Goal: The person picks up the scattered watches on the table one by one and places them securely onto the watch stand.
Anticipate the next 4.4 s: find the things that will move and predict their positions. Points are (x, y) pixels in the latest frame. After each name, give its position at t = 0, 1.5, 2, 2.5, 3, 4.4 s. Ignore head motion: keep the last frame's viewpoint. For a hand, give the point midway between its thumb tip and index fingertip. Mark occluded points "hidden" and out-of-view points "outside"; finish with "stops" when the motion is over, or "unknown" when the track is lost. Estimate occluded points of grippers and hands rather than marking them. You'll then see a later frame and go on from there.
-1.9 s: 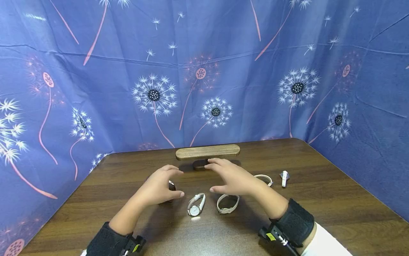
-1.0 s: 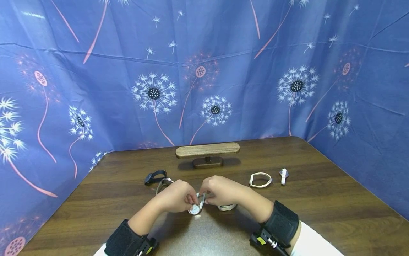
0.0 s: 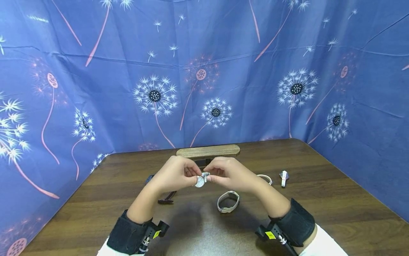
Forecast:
small white watch with round face: (201, 180) (209, 157) (203, 156) (178, 143) (168, 146) (180, 154)
left hand: (202, 180) (216, 158) (210, 155) (183, 142) (172, 146) (185, 155)
right hand: (209, 178) (217, 159) (219, 157) (232, 141) (239, 150) (238, 152)

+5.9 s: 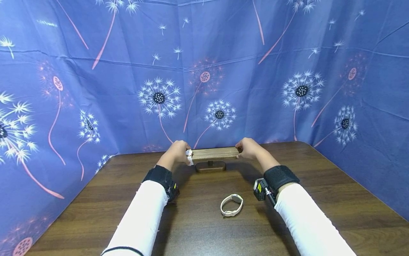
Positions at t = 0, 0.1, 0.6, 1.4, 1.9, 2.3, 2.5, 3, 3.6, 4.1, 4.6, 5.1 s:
small white watch with round face: (190, 156) (191, 156) (200, 155) (204, 154) stops
black watch: (155, 184) (155, 184) (155, 184) (155, 184) (155, 184) (155, 184) (155, 184) (155, 184) (155, 184) (155, 184) (160, 182) (167, 167)
left hand: (194, 158) (195, 158) (205, 158) (209, 158) (210, 159) (211, 159) (211, 159) (196, 154) (167, 165) (159, 181) (160, 180) (171, 158)
right hand: (241, 156) (242, 156) (242, 156) (241, 156) (240, 154) (240, 153) (240, 153) (237, 154) (228, 169) (225, 173) (225, 174) (222, 170)

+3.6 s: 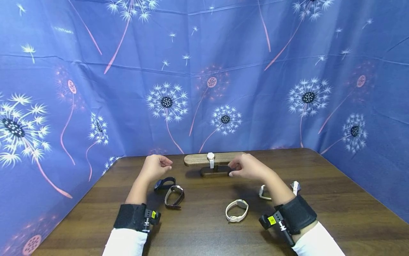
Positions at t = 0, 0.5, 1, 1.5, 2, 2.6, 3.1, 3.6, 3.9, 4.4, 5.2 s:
black watch: (164, 183) (164, 183) (168, 181) (176, 163) (213, 163) (213, 155) (210, 159) (206, 159) (195, 155) (174, 152) (182, 157)
left hand: (173, 167) (164, 184) (165, 182) (177, 160) (209, 157) (214, 158) (216, 162) (212, 161) (201, 158) (178, 154) (185, 160)
right hand: (234, 173) (231, 177) (230, 177) (227, 174) (213, 165) (219, 158) (218, 161) (217, 160) (226, 152) (244, 149) (243, 158)

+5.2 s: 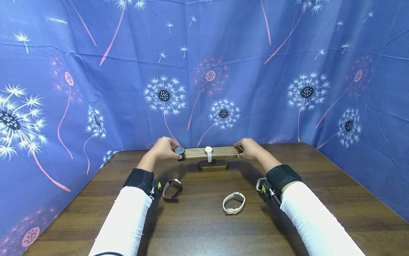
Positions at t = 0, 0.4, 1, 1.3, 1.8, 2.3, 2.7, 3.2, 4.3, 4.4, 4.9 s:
black watch: (180, 151) (186, 152) (193, 152) (196, 152) stops
left hand: (183, 154) (189, 154) (196, 154) (200, 154) (202, 155) (202, 155) (198, 152) (184, 158) (177, 189) (176, 191) (177, 187)
right hand: (241, 152) (240, 152) (239, 152) (238, 152) (239, 153) (239, 153) (240, 153) (244, 154) (247, 172) (246, 174) (244, 176)

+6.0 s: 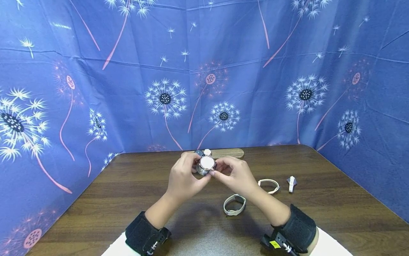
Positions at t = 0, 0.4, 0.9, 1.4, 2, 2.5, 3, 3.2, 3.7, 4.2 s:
white-faced watch with dark brown strap: (206, 164) (215, 168) (211, 178) (209, 179) (204, 173) (185, 156) (175, 147) (173, 149) (175, 154) (182, 155)
left hand: (209, 167) (211, 167) (219, 181) (217, 183) (210, 177) (191, 159) (179, 150) (176, 152) (179, 156) (186, 159)
right hand: (216, 171) (224, 163) (218, 172) (217, 172) (220, 167) (240, 148) (239, 149) (239, 153) stops

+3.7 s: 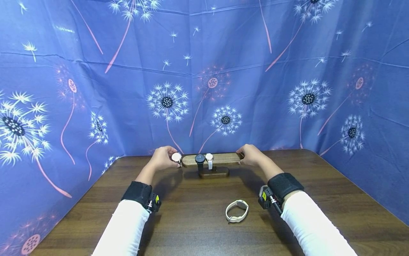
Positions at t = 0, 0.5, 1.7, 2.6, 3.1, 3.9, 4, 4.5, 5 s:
white-faced watch with dark brown strap: (177, 158) (184, 159) (190, 160) stops
white watch with cream strap: (271, 192) (271, 192) (271, 192) (271, 192) (271, 192) (271, 192) (271, 192) (272, 194) (245, 187)
left hand: (181, 160) (188, 163) (194, 162) (193, 161) (190, 164) (203, 177) (203, 178) (202, 179) (219, 174)
right hand: (242, 159) (242, 158) (241, 158) (246, 154) (257, 155) (270, 180) (271, 184) (271, 190) (247, 179)

